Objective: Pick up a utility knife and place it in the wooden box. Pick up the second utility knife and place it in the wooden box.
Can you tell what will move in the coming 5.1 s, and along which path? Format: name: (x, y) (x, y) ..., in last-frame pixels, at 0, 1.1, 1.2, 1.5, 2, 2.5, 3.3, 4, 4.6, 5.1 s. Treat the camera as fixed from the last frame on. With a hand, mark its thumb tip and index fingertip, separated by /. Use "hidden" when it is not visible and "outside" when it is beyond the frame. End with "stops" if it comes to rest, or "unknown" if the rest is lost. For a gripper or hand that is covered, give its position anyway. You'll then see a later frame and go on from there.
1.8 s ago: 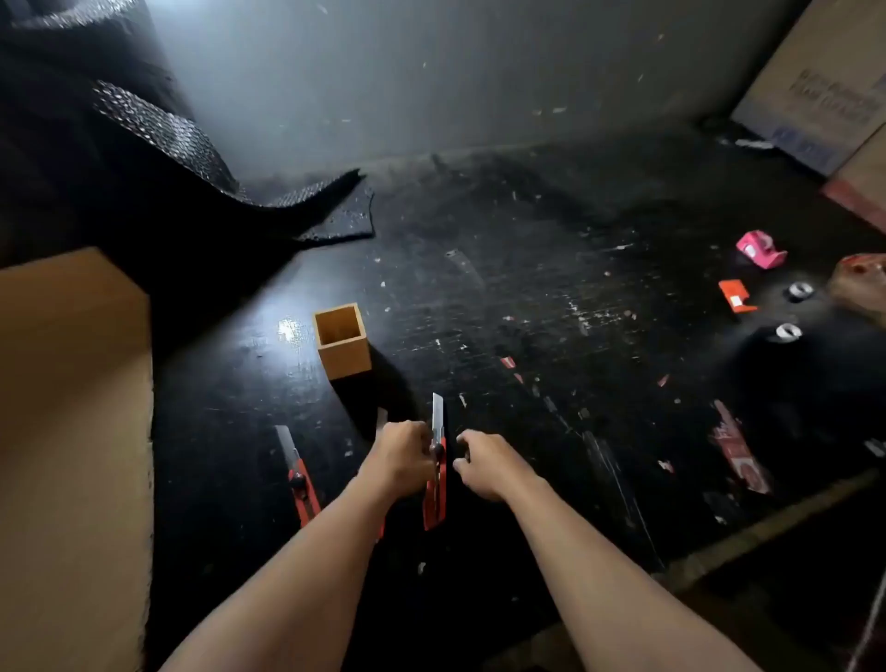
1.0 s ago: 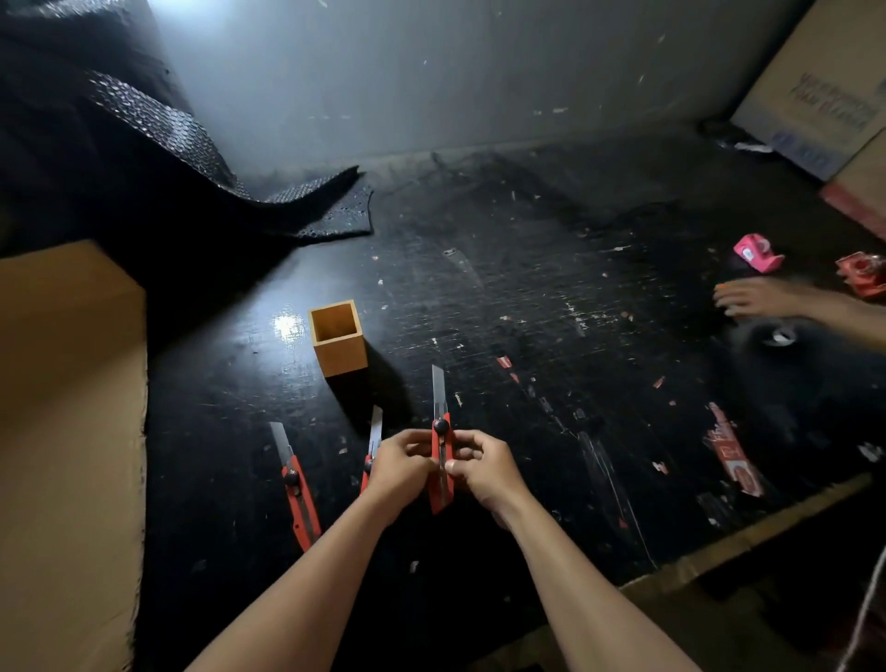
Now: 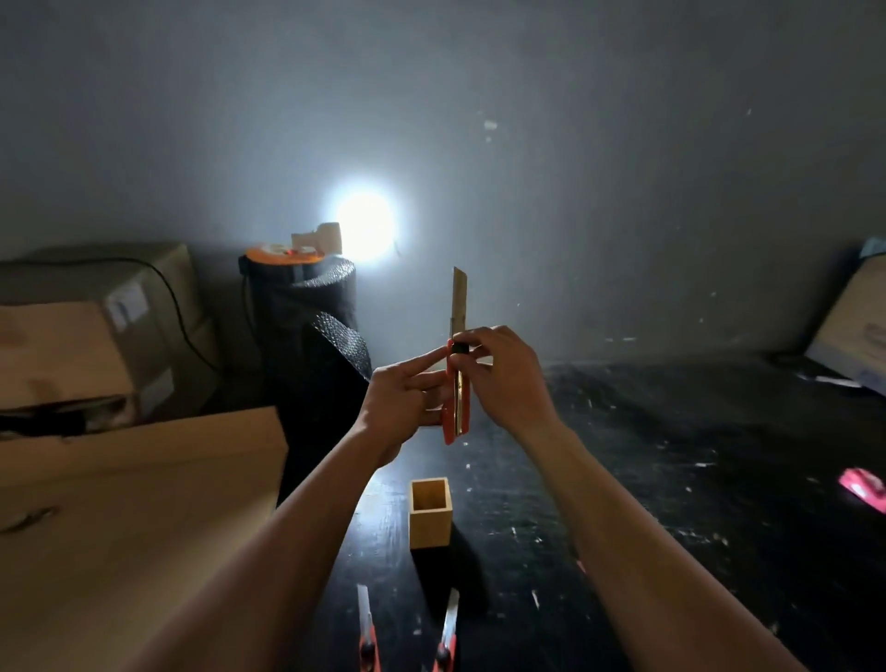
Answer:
red utility knife: (458, 381) (439, 326) (442, 324) (442, 324) (433, 333) (429, 403) (432, 469) (435, 487) stops
red utility knife: (446, 654) (446, 654) (446, 654) (446, 654) (446, 654) (446, 654) (446, 654) (446, 654) (446, 654) outside
left hand: (442, 400)/(452, 357) (433, 339)/(432, 298) (434, 339)/(433, 297) (434, 336)/(433, 295) (424, 346)/(424, 307) (413, 422)/(422, 385) (437, 514)/(410, 480) (429, 507)/(412, 484) (432, 637)/(435, 617) outside/(456, 671)
right hand: (458, 354)/(456, 343) (441, 361)/(440, 335) (441, 361)/(444, 339) (442, 360)/(448, 339) (443, 368)/(434, 351) (424, 373)/(434, 333) (443, 465)/(433, 437) (448, 464)/(445, 451) (459, 613)/(459, 602) outside

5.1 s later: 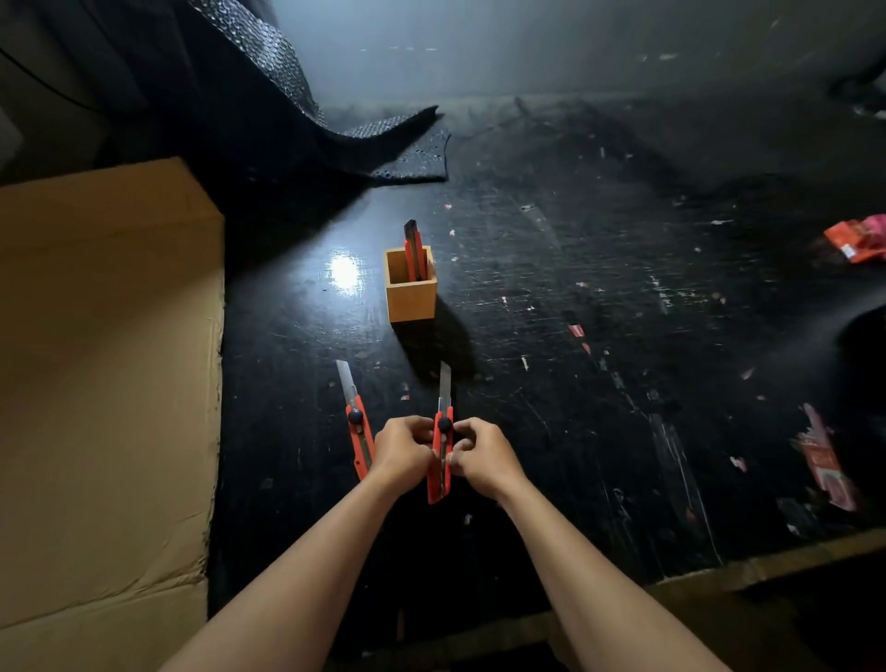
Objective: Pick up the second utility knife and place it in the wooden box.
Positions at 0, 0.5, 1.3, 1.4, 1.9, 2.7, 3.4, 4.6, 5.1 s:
red utility knife: (442, 443) (466, 377) (407, 88) (376, 52) outside outside (346, 31) (380, 221) (381, 221)
left hand: (449, 457)/(446, 429) (450, 391)/(456, 350) (394, 146)/(398, 66) (373, 130)/(374, 49) (369, 83)/outside (380, 52)/outside (364, 132)/(361, 44) (422, 279)/(402, 229) (408, 282)/(391, 254)
right hand: (452, 460)/(443, 436) (473, 372)/(472, 349) (437, 143)/(424, 110) (429, 149)/(413, 121) (386, 146)/(376, 101) (406, 120)/(400, 67) (398, 120)/(406, 75) (395, 228)/(388, 216) (398, 216)/(392, 205)

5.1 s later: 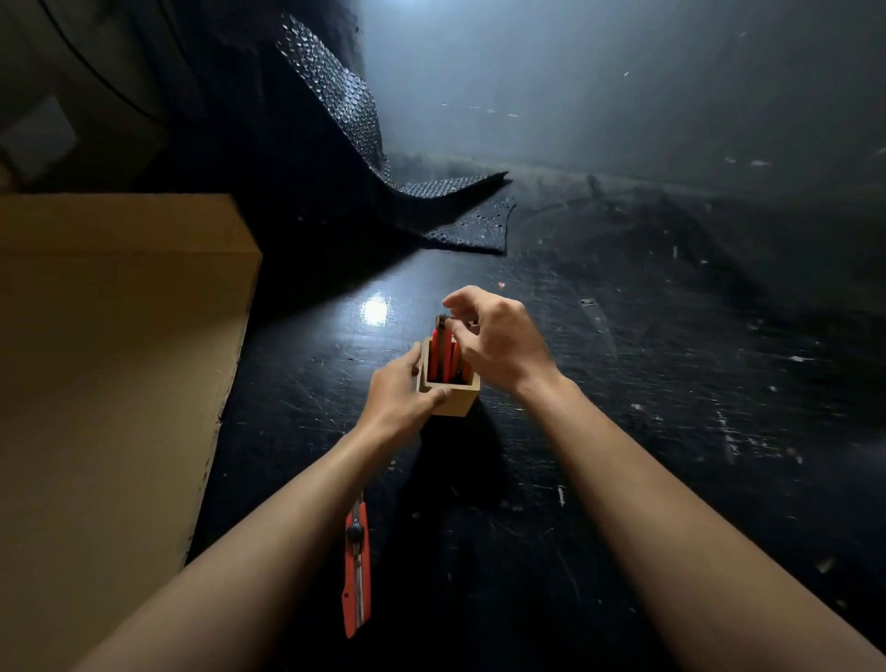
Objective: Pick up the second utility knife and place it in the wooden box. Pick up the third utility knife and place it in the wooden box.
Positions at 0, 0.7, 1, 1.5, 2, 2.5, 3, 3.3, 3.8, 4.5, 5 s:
red utility knife: (440, 353) (439, 378) stops
red utility knife: (357, 557) (356, 559) (360, 564) (408, 523) (500, 419) (565, 389) (565, 385) (549, 396) (605, 374) (606, 400) (541, 386)
left hand: (449, 390)/(435, 350) (354, 576)/(358, 547) (360, 601)/(361, 561) (397, 567)/(403, 517) (472, 505)/(495, 404) (507, 462)/(545, 324) (519, 345)/(578, 285) (506, 335)/(551, 299) (548, 313)/(619, 267) (551, 335)/(626, 274) (491, 357)/(540, 312)
right hand: (454, 319)/(450, 303) (379, 559)/(379, 526) (361, 601)/(356, 569) (414, 561)/(417, 523) (512, 466)/(547, 374) (623, 389)/(604, 308) (612, 437)/(587, 387) (582, 460)/(562, 432) (544, 572)/(603, 522) (579, 577)/(593, 594) (542, 523)/(531, 531)

